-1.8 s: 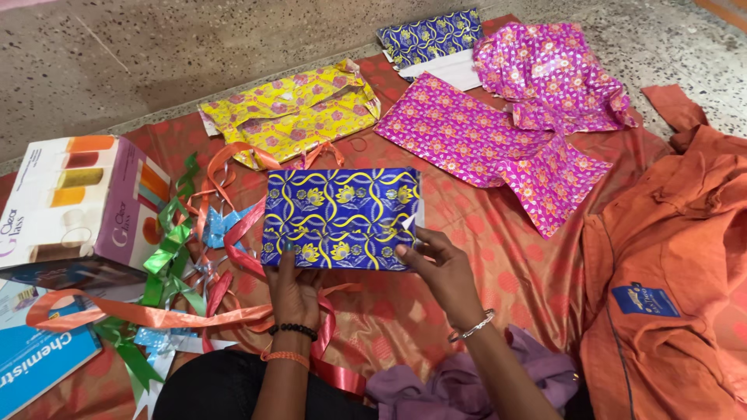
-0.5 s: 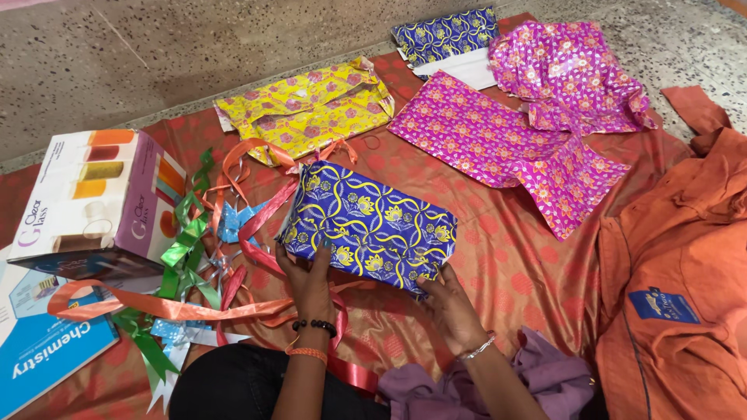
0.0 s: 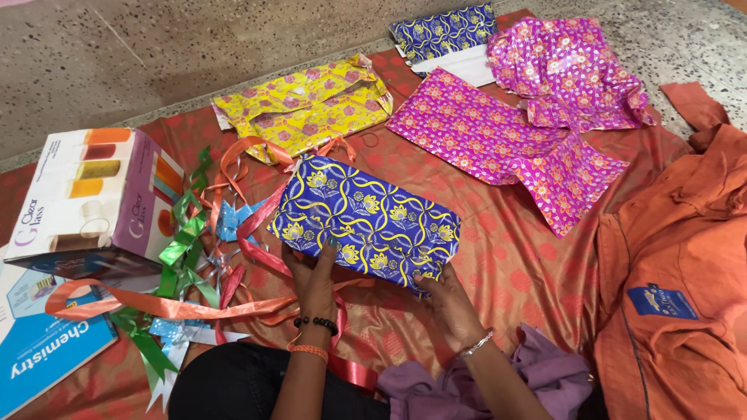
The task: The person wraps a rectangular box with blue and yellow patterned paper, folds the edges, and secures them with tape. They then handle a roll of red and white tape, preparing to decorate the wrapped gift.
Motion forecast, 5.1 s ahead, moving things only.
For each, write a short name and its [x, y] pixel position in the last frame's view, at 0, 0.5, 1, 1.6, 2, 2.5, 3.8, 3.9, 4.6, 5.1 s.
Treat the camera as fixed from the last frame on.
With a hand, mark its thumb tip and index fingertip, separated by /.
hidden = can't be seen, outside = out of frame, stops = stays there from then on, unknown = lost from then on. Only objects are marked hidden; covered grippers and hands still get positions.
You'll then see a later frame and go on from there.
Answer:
box wrapped in blue and yellow paper: [366, 224] [402, 221] [417, 237] [353, 224] [352, 221] [381, 220] [413, 264] [412, 264] [413, 262] [415, 268]
left hand: [332, 246]/[293, 230] [385, 253]/[339, 191] [399, 263]/[369, 199] [307, 252]/[307, 244] [310, 249]/[305, 240] [343, 243]/[302, 217] [372, 257]/[374, 209] [362, 242]/[373, 211] [364, 236]/[371, 230] [369, 258]/[366, 245]
right hand: [419, 280]/[423, 254] [486, 220]/[506, 183] [473, 223]/[476, 185] [441, 274]/[438, 256] [424, 270]/[426, 257] [459, 258]/[467, 233] [460, 261]/[470, 182] [462, 263]/[471, 183] [472, 220]/[466, 211] [474, 235]/[459, 229]

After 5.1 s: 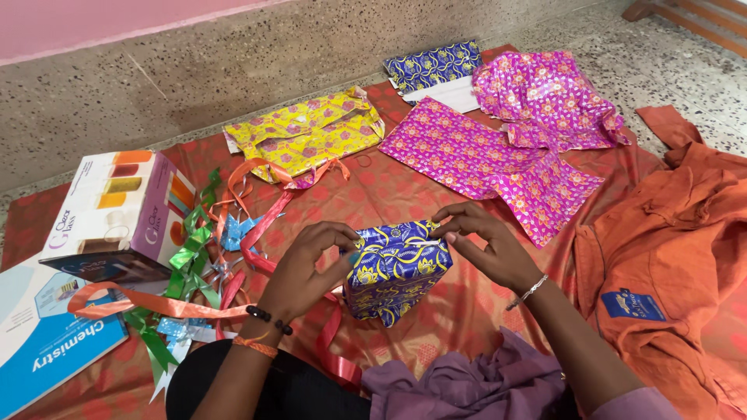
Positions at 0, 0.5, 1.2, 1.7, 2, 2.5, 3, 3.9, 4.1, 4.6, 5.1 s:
box wrapped in blue and yellow paper: [394, 270] [391, 267] [402, 265] [366, 255] [347, 247] [379, 225] [402, 212] [389, 230] [377, 226] [366, 235] [364, 244]
left hand: [352, 259]/[350, 249] [358, 258]/[355, 243] [392, 251]/[377, 220] [339, 226]/[334, 204] [297, 222]/[295, 205] [306, 244]/[310, 234] [364, 270]/[358, 248] [347, 251]/[369, 259] [343, 262]/[320, 256] [362, 245]/[342, 186] [345, 240]/[330, 193]
right hand: [449, 239]/[435, 235] [433, 247]/[433, 220] [430, 241]/[430, 214] [423, 285]/[420, 258] [409, 277]/[407, 258] [440, 216]/[438, 206] [435, 204]/[436, 176] [404, 224]/[396, 192] [401, 233]/[387, 199] [384, 249]/[374, 207] [382, 256]/[381, 217]

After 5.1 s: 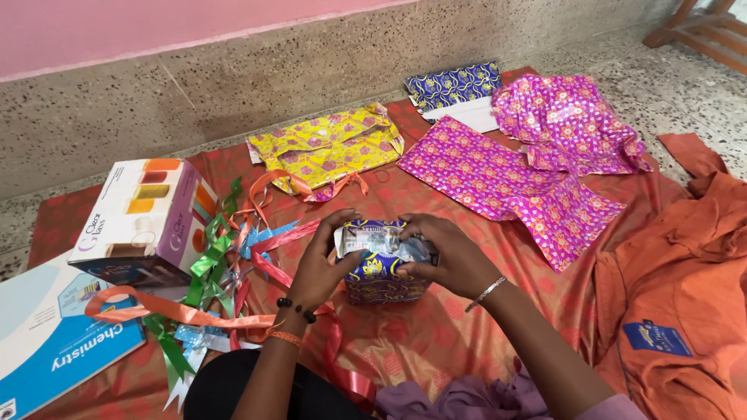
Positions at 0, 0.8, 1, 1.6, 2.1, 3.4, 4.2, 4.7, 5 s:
left hand: [366, 257]/[353, 210] [371, 250]/[360, 210] [371, 248]/[360, 212] [370, 242]/[361, 208] [374, 238]/[366, 207] [378, 256]/[365, 222] [366, 261]/[356, 233] [360, 282]/[329, 232] [365, 278]/[342, 235]
right hand: [403, 275]/[403, 237] [429, 222]/[428, 216] [429, 219]/[431, 216] [428, 217]/[430, 210] [410, 218]/[412, 209] [412, 220]/[412, 219] [404, 231]/[400, 228] [405, 220]/[402, 220] [408, 219]/[407, 215]

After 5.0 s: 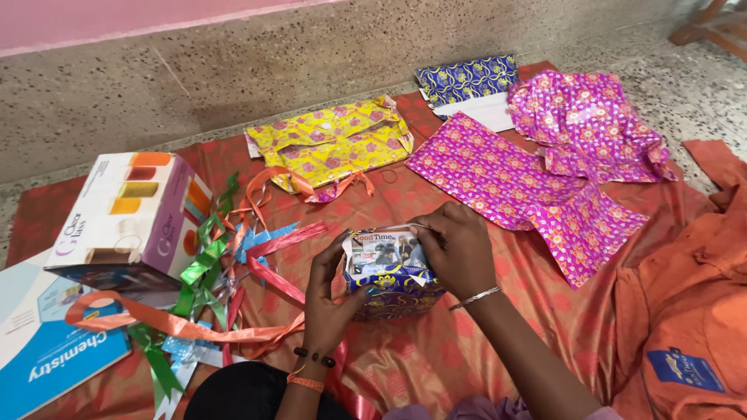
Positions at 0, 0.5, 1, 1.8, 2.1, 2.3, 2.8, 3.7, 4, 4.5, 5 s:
box wrapped in blue and yellow paper: [392, 274] [404, 262] [399, 264] [397, 267] [399, 268] [398, 269] [397, 271] [392, 270] [393, 272] stops
left hand: [368, 291]/[344, 245] [370, 282]/[346, 246] [363, 284]/[353, 250] [363, 281]/[357, 257] [361, 277]/[359, 259] [358, 274]/[355, 270] [357, 268]/[351, 276] [356, 257]/[360, 220] [357, 256]/[359, 243] [358, 266]/[359, 255] [354, 265]/[354, 255]
right hand: [416, 230]/[415, 226] [463, 272]/[464, 240] [445, 285]/[452, 246] [440, 288]/[448, 251] [444, 288]/[448, 255] [440, 289]/[445, 259] [441, 280]/[441, 268] [438, 270]/[437, 266] [438, 271]/[439, 266] [439, 279]/[442, 273] [435, 282]/[421, 252]

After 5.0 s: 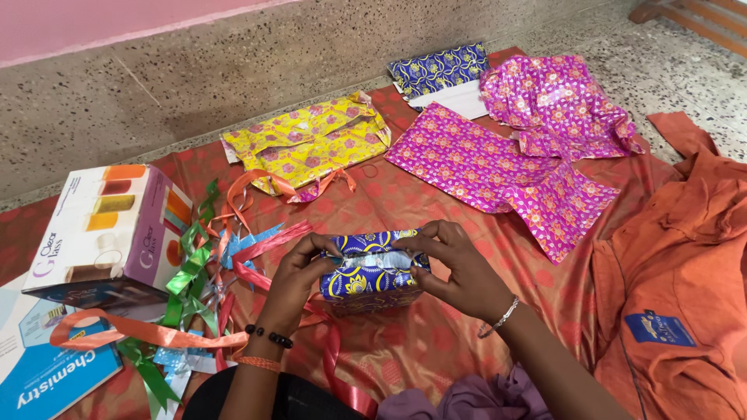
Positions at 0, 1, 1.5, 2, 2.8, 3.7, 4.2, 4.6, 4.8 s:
left hand: [334, 264]/[333, 254] [344, 289]/[321, 233] [348, 294]/[322, 239] [350, 288]/[332, 227] [350, 285]/[323, 250] [335, 277]/[328, 276] [335, 273]/[329, 275] [342, 279]/[331, 271] [333, 275]/[325, 276]
right hand: [414, 274]/[398, 245] [406, 292]/[398, 238] [411, 289]/[407, 226] [419, 283]/[409, 223] [415, 283]/[428, 249] [422, 268]/[430, 256] [417, 266]/[427, 254] [422, 274]/[433, 257] [419, 276]/[430, 262]

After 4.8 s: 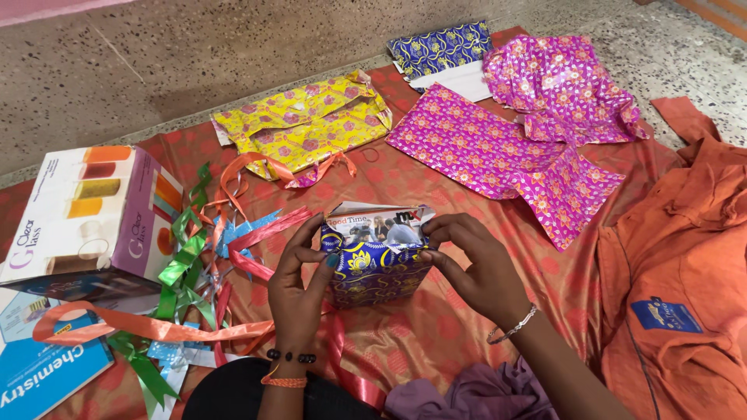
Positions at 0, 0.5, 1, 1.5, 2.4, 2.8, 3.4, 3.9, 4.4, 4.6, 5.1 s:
left hand: [333, 259]/[325, 260] [328, 256]/[320, 262] [328, 255]/[321, 259] [331, 257]/[322, 259] [334, 262]/[315, 217] [332, 260]/[312, 232] [324, 249]/[316, 227] [324, 245]/[330, 235] [323, 255]/[332, 243] [319, 255]/[327, 244] [338, 276]/[335, 245]
right hand: [423, 260]/[434, 246] [422, 254]/[426, 236] [421, 253]/[425, 238] [422, 254]/[432, 243] [420, 259]/[438, 198] [417, 260]/[433, 212] [425, 264]/[416, 236] [428, 262]/[418, 231] [423, 257]/[419, 235] [421, 256]/[423, 228] [422, 253]/[414, 235]

